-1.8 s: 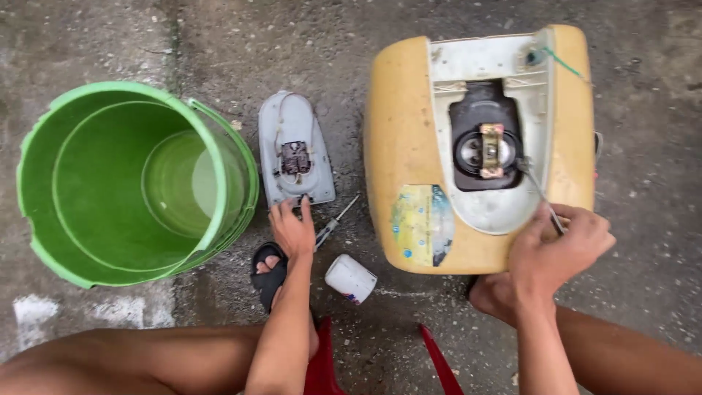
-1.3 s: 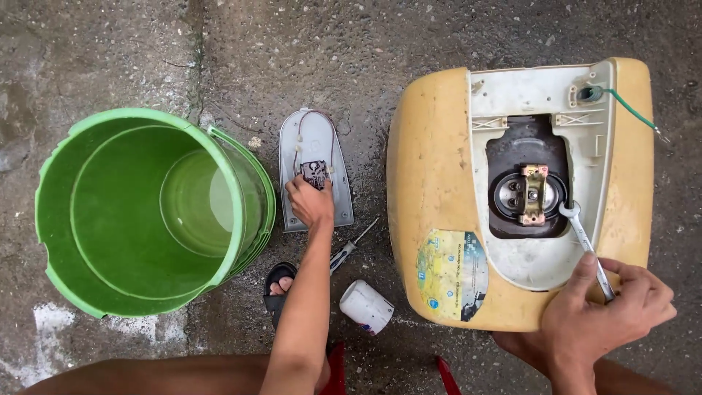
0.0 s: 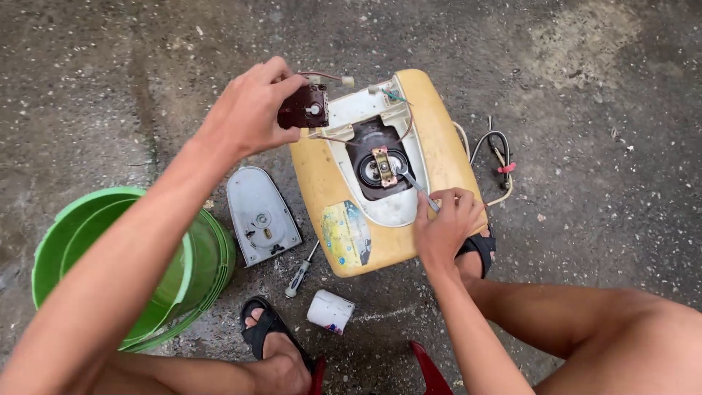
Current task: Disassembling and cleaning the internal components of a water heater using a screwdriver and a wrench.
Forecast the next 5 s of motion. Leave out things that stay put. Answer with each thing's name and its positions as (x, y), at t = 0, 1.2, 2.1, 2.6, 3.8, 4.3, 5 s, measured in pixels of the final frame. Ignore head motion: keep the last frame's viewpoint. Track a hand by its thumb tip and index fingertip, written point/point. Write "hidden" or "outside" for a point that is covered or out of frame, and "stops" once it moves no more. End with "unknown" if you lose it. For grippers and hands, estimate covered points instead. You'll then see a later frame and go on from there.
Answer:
dark brown thermostat with wires: (304, 106) (366, 135) (370, 129) (370, 122) (371, 129) (371, 136) (369, 143)
silver wrench: (418, 188) (424, 183) (427, 182) (426, 179) (426, 175) (423, 175) (416, 180)
left hand: (298, 133)/(300, 89) (353, 128)/(375, 125) (363, 133)/(375, 127) (367, 123)/(379, 99) (365, 145)/(371, 105) (372, 149)/(366, 110) (344, 63)/(330, 49)
right hand: (421, 193)/(433, 200) (424, 187)/(438, 194) (424, 185)/(440, 194) (425, 184)/(439, 195) (425, 180)/(440, 194) (422, 184)/(438, 191) (444, 189)/(489, 195)

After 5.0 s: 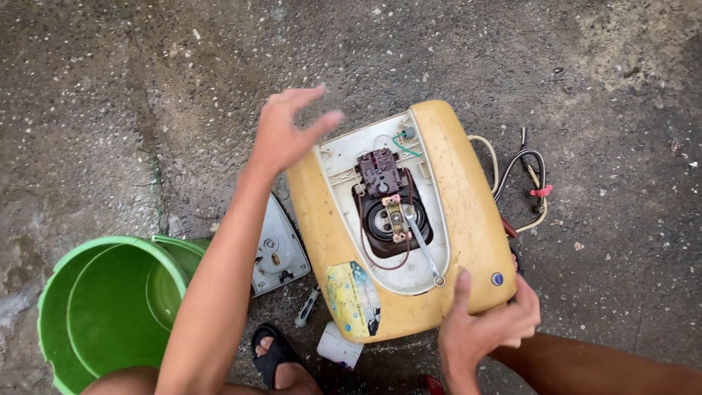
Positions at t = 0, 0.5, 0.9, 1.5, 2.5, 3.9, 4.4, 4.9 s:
yellow water heater: (400, 223) (401, 224) (419, 234) (419, 260) (415, 247) stops
dark brown thermostat with wires: (378, 172) (378, 172) (378, 172) (378, 172) (364, 259) stops
silver wrench: (423, 247) (423, 247) (423, 247) (423, 247) (423, 247) (423, 247) (419, 250) (452, 254)
left hand: (343, 117)/(329, 87) (322, 147)/(322, 156) (309, 212)/(303, 210) (306, 314)/(300, 307) (334, 296)/(332, 269) (335, 296)/(331, 265) (328, 289)/(333, 271) (329, 290)/(334, 273)
right hand: (464, 273)/(519, 280) (460, 286)/(457, 282) (498, 254)/(505, 262) (496, 242)/(507, 251) (372, 281)/(352, 251) (369, 278)/(349, 265) (444, 255)/(432, 243) (463, 270)/(462, 261)

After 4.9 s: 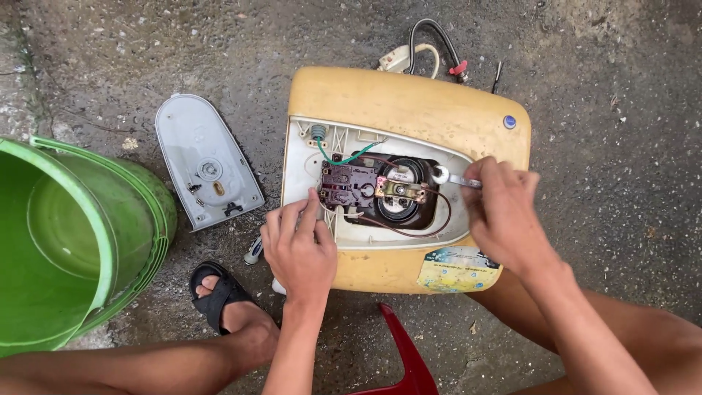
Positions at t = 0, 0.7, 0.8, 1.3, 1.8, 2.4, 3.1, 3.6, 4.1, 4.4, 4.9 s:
dark brown thermostat with wires: (349, 184) (339, 184) (336, 183) (336, 183) (335, 185) (331, 183) (338, 183) (348, 185) stops
silver wrench: (458, 180) (353, 202) (352, 201) (338, 198) (333, 191) (331, 191) (369, 169) (410, 180) (427, 183) (411, 186) (403, 189)
left hand: (311, 220)/(319, 199) (312, 223)/(314, 195) (310, 222)/(314, 195) (309, 217)/(312, 191) (309, 216)/(311, 197) (301, 218)/(307, 203) (335, 199)/(313, 173) (346, 197)/(324, 180) (345, 196)/(322, 183) (345, 197)/(322, 177) (348, 198)/(328, 184)
right hand: (465, 198)/(465, 188) (362, 220)/(356, 170) (363, 220)/(359, 168) (348, 207)/(346, 162) (354, 209)/(335, 158) (346, 209)/(336, 166) (372, 212)/(365, 160) (402, 200)/(403, 172) (426, 211)/(423, 187) (421, 208)/(408, 177) (428, 199)/(409, 184)

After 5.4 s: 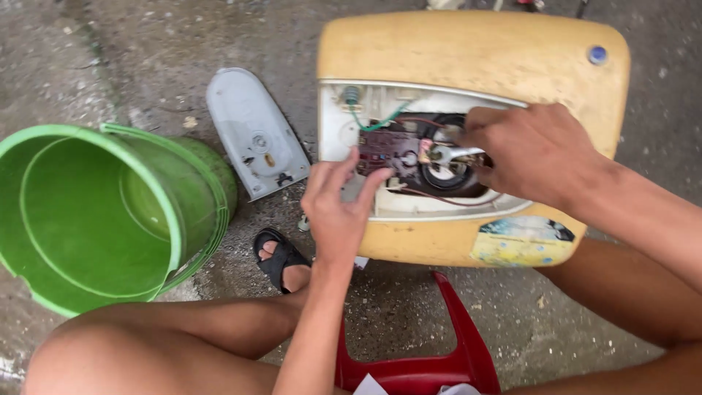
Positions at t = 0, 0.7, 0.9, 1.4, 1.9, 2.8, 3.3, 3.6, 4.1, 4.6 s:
dark brown thermostat with wires: (389, 155) (376, 148) (378, 146) (379, 149) (376, 149) (392, 146) stops
silver wrench: (455, 153) (404, 164) (401, 161) (391, 159) (393, 163) (496, 119) (488, 129) stops
gray-handled screwdriver: (315, 201) (315, 201) (315, 201) (315, 201) (315, 201) (315, 201) (315, 201) (315, 201) (318, 196) (297, 252)
left hand: (386, 176)/(360, 153) (373, 192)/(353, 161) (372, 200)/(353, 179) (371, 194)/(364, 183) (367, 192)/(362, 188) (356, 209)/(347, 199) (258, 205)/(257, 201) (250, 178)/(258, 184) (257, 173)/(260, 179) (266, 165)/(262, 167)
right hand: (480, 165)/(454, 136) (393, 180)/(383, 125) (396, 182)/(380, 120) (404, 179)/(383, 121) (402, 178)/(389, 129) (485, 137)/(483, 117) (320, 298)/(318, 289) (297, 215)/(314, 208) (308, 200)/(330, 192) (287, 277)/(292, 249)

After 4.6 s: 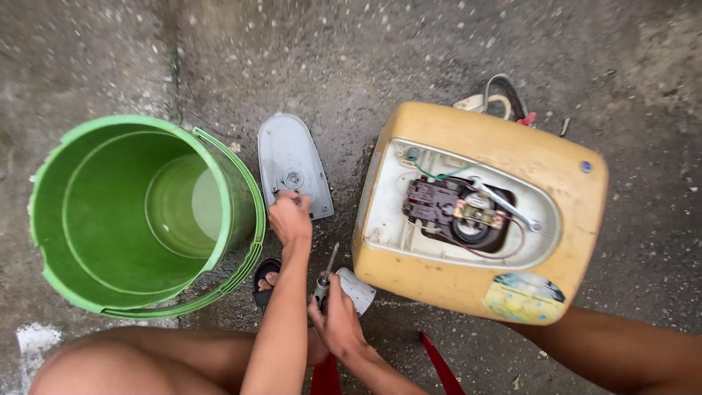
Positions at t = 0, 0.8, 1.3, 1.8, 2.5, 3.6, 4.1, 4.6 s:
gray-handled screwdriver: (326, 280) (524, 283) (474, 274) (489, 286) (488, 299) (487, 278) (488, 271) (499, 275)
left hand: (305, 200)/(300, 200) (436, 242)/(433, 235) (417, 231)/(417, 228) (408, 218)/(402, 211) (410, 237)/(419, 233) (425, 226)/(428, 192) (433, 213)/(410, 171) (423, 214)/(433, 182)
right hand: (314, 302)/(321, 276) (515, 292)/(502, 259) (469, 294)/(464, 272) (482, 293)/(471, 281) (487, 315)/(460, 288) (485, 292)/(454, 251) (486, 284)/(461, 241) (499, 289)/(473, 249)

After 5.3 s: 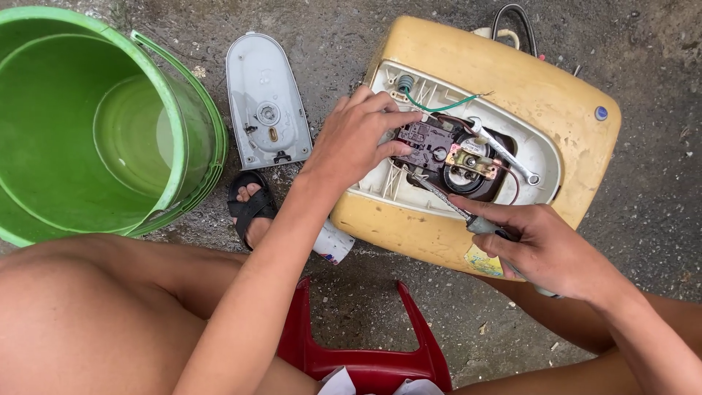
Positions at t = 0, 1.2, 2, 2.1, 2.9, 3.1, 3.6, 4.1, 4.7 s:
dark brown thermostat with wires: (423, 145) (421, 143) (398, 148) (399, 159) (426, 154) stops
gray-handled screwdriver: (480, 225) (443, 188) (467, 161) (452, 159) (435, 175) (429, 176) (439, 185) (429, 189) (430, 195)
left hand: (408, 154)/(420, 113) (407, 153)/(419, 112) (392, 172)/(399, 150) (404, 176)/(398, 159) (422, 169)/(407, 155) (419, 170)/(404, 156) (416, 170)/(399, 161) (418, 164)/(399, 154) (424, 168)/(404, 152)
right hand: (479, 241)/(449, 202) (439, 198)/(411, 180) (426, 170)/(431, 160) (423, 176)/(435, 164) (404, 127)/(522, 185) (486, 173)/(465, 143) (492, 207)/(467, 176) (512, 212)/(464, 160) (420, 179)/(495, 160)

